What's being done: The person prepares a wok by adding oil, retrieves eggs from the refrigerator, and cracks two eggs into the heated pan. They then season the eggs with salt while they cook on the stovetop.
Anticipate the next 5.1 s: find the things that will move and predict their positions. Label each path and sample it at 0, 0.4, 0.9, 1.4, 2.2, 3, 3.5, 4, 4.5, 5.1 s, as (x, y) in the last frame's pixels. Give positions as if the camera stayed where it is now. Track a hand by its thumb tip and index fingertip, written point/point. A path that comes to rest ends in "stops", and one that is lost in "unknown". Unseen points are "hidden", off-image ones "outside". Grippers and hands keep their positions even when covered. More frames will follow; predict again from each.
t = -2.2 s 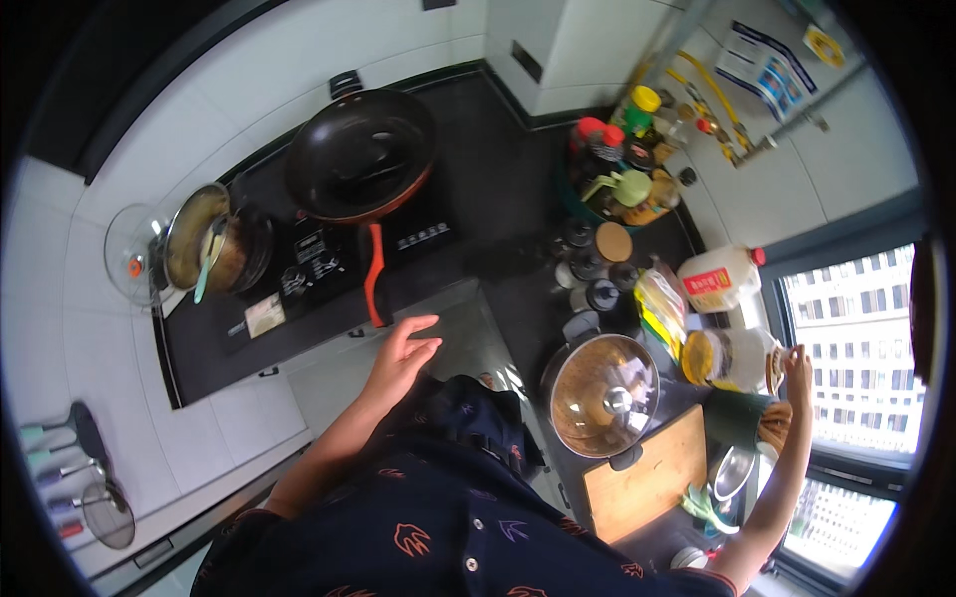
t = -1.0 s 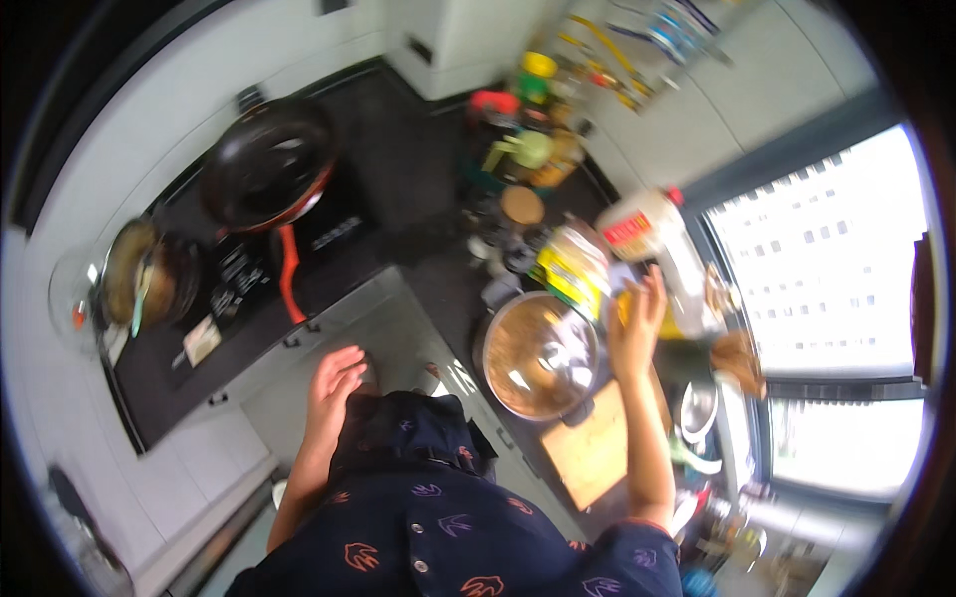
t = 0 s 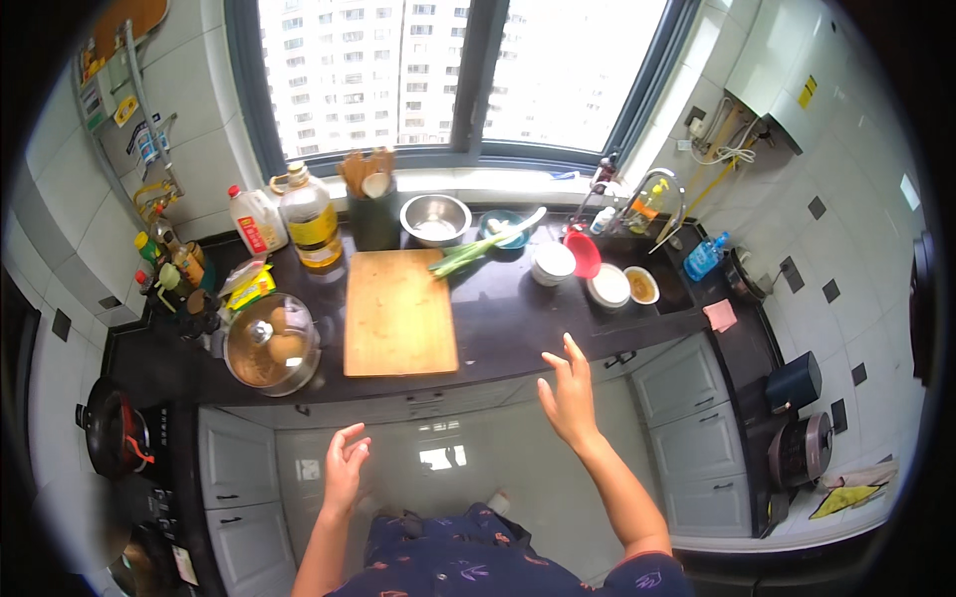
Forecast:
sliding window pane with dark frame: (568, 67) (568, 67) (568, 67) (568, 67) (568, 67) (570, 100) (566, 105) (554, 103) (527, 91) (479, 89)
left hand: (365, 447)/(361, 427) (558, 405)/(552, 385) (608, 323)/(602, 309) (607, 244)/(596, 233) (588, 109)/(537, 114) (554, 84)/(513, 102) (548, 79)/(511, 98) (533, 76)/(498, 101) (515, 81)/(482, 103) (566, 115)/(538, 98)
right hand: (544, 382)/(549, 357) (650, 368)/(661, 346) (677, 291)/(684, 271) (685, 214)/(687, 194) (643, 127)/(650, 106) (610, 112)/(631, 105) (618, 100)/(635, 104) (610, 102)/(634, 103) (605, 103)/(614, 99) (581, 101)/(580, 93)

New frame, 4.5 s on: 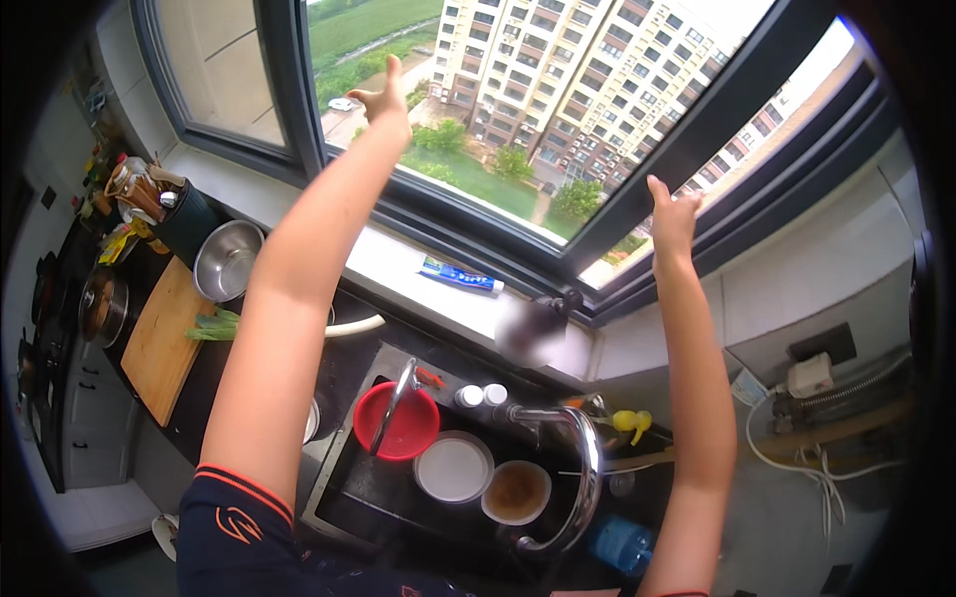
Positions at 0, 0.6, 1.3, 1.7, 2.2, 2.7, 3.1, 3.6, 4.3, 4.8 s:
sliding window pane with dark frame: (523, 97) (428, 72) (353, 55) (384, 1) (384, 1) (384, 1) (384, 1) (384, 1) hidden hidden
left hand: (413, 62)/(366, 98) (511, 166)/(467, 109) (339, 254)/(312, 215) (270, 443)/(257, 407) (276, 580)/(259, 554) (220, 590)/(208, 571) (161, 593)/(155, 583) (132, 558)/(133, 556) (72, 460)/(75, 460) (55, 426)/(54, 423)
right hand: (648, 179)/(689, 181) (572, 146)/(610, 132) (405, 91)/(452, 64) (330, 253)/(352, 176) (319, 575)/(286, 545) (255, 584)/(233, 558) (171, 581)/(158, 562) (122, 513)/(117, 501) (58, 375)/(59, 361) (55, 312)/(65, 300)

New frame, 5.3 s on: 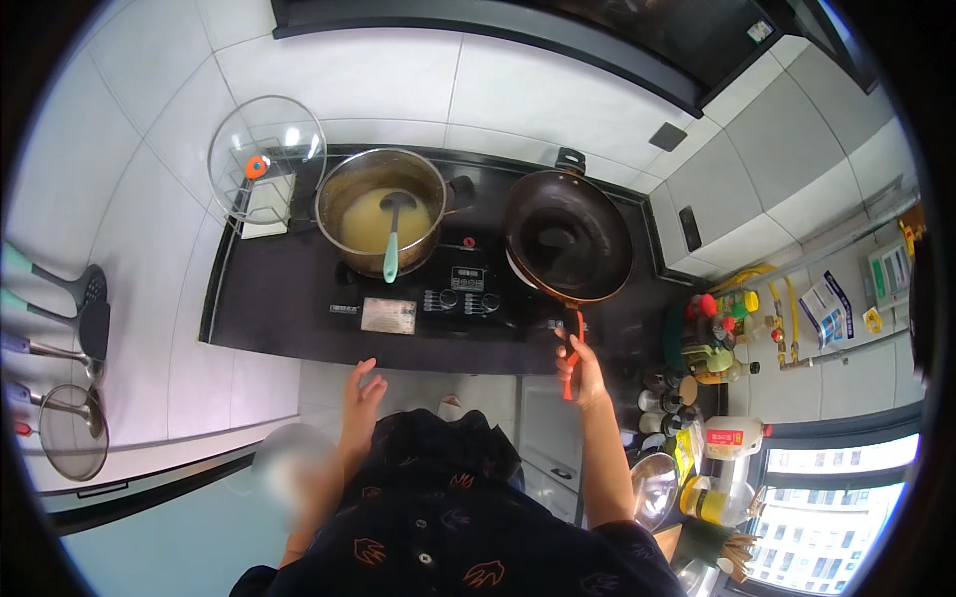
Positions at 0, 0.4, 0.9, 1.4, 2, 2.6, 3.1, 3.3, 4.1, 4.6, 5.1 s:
black wok with red handle: (568, 236) (570, 230) (570, 242) (568, 250) (605, 222) (585, 296) (578, 240) (607, 219) (568, 298) (567, 262) (633, 246)
left hand: (379, 385)/(371, 362) (382, 377)/(375, 355) (378, 387)/(371, 367) (394, 371)/(388, 351) (391, 366)/(384, 346) (383, 359)/(375, 340) (383, 361)/(373, 339) (372, 362)/(365, 343) (386, 347)/(377, 329) (367, 365)/(357, 347) (356, 373)/(346, 354)
right hand: (572, 338)/(559, 334) (591, 308)/(578, 310) (572, 346)/(574, 345) (555, 395)/(562, 381) (609, 372)/(619, 358) (604, 466)/(604, 447) (563, 425)/(575, 408) (589, 386)/(598, 366) (608, 479)/(605, 460) (583, 453)/(589, 434) (616, 399)/(624, 385)

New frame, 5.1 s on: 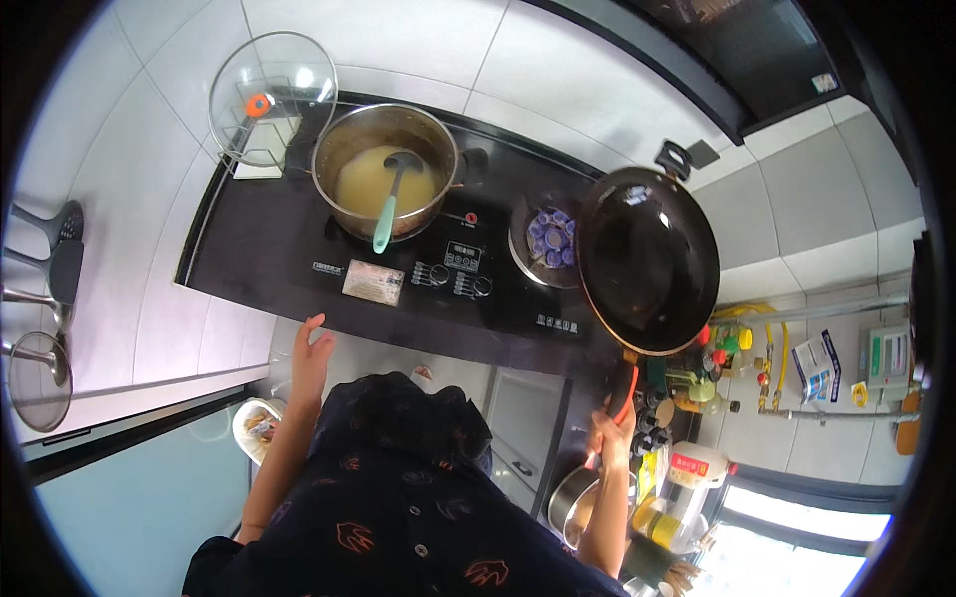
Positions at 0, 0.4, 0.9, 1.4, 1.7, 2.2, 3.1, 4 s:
black wok with red handle: (647, 261) (593, 248) (574, 231) (575, 228) (568, 232) (568, 232) hidden hidden
left hand: (329, 340)/(322, 317) (333, 337)/(325, 312) (309, 360)/(300, 341) (341, 349)/(334, 325) (341, 363)/(337, 338) (313, 419)/(300, 396) outside outside
right hand: (595, 414)/(606, 401) (567, 394)/(574, 383) (553, 359)/(562, 350) (567, 344)/(560, 335) (556, 416)/(559, 408) (441, 425)/(442, 408) outside outside

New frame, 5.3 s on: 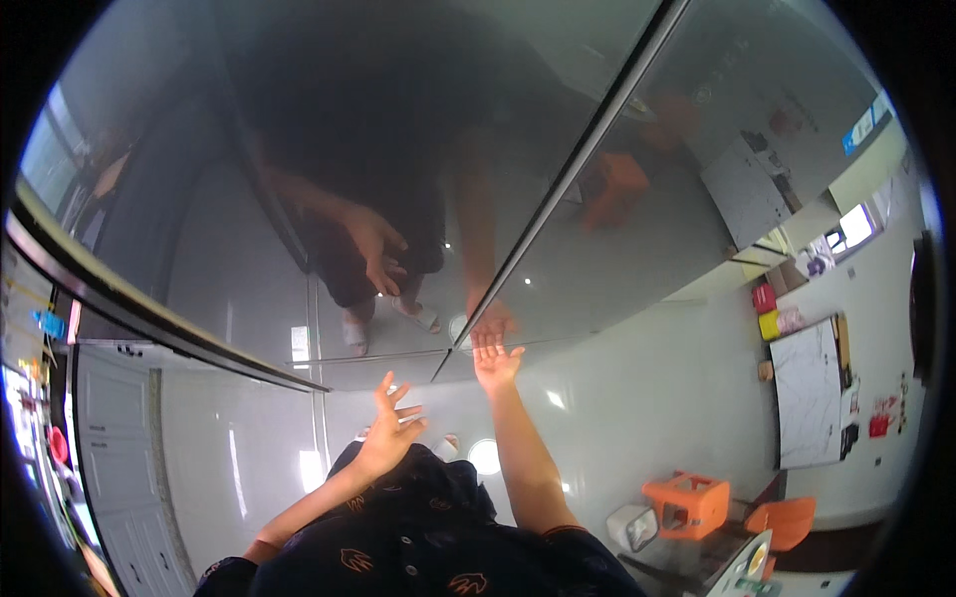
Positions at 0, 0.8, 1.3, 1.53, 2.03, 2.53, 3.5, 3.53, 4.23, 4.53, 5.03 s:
grey refrigerator door with shelves: (702, 194) (788, 322) (772, 327) (765, 331) (784, 308) stops
left hand: (422, 423)/(389, 374) (450, 431)/(444, 392) (546, 292)/(502, 262) (522, 233)/(475, 229) (492, 205)/(480, 207) (500, 209)/(495, 213) (512, 248)/(509, 252) stops
right hand: (524, 346)/(490, 331) (633, 454)/(623, 447) (664, 435)/(652, 425) (650, 445)/(640, 438) (582, 426)/(576, 421) (577, 361)/(570, 355) (521, 220)/(518, 215) (516, 220)/(513, 214) (543, 226)/(539, 222) (548, 234)/(546, 233) (533, 236)/(534, 232)

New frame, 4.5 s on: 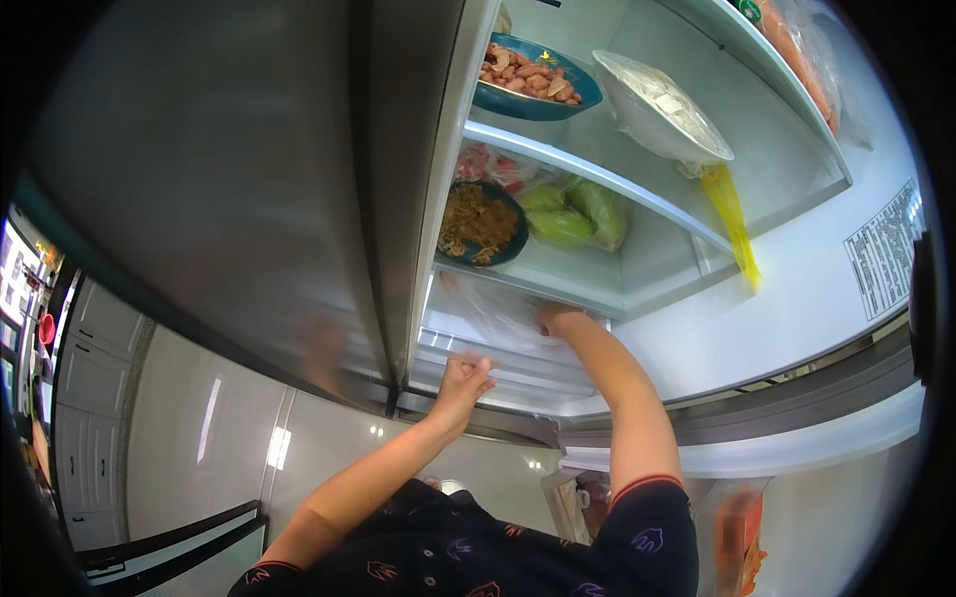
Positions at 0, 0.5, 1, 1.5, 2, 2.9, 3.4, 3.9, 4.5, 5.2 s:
grey refrigerator door with shelves: (769, 515) (769, 515) (769, 515) (769, 515) (769, 515) (767, 543) outside hidden hidden hidden
clear plastic refrigerator drawer: (505, 366) (501, 363) (503, 370) (508, 322) (512, 325) (512, 325) (512, 325) hidden hidden hidden
brown egg: hidden hidden (539, 323) (539, 472) (534, 510) outside outside outside outside (88, 516)
brown egg: hidden hidden (556, 321) (570, 492) (561, 534) outside outside outside outside (90, 512)
left hand: (484, 359)/(477, 357) (480, 357)/(474, 354) (477, 377)/(449, 368) (494, 340)/(453, 329) (503, 361)/(476, 328) (557, 544)/(579, 537) (500, 545)/(537, 538) outside (418, 480)/(445, 456) (169, 495)/(149, 474)
right hand: (547, 330)/(546, 327) (525, 331)/(530, 325) (548, 335)/(541, 317) (593, 506)/(551, 472) (581, 549)/(544, 513) outside outside outside outside (84, 510)/(92, 509)

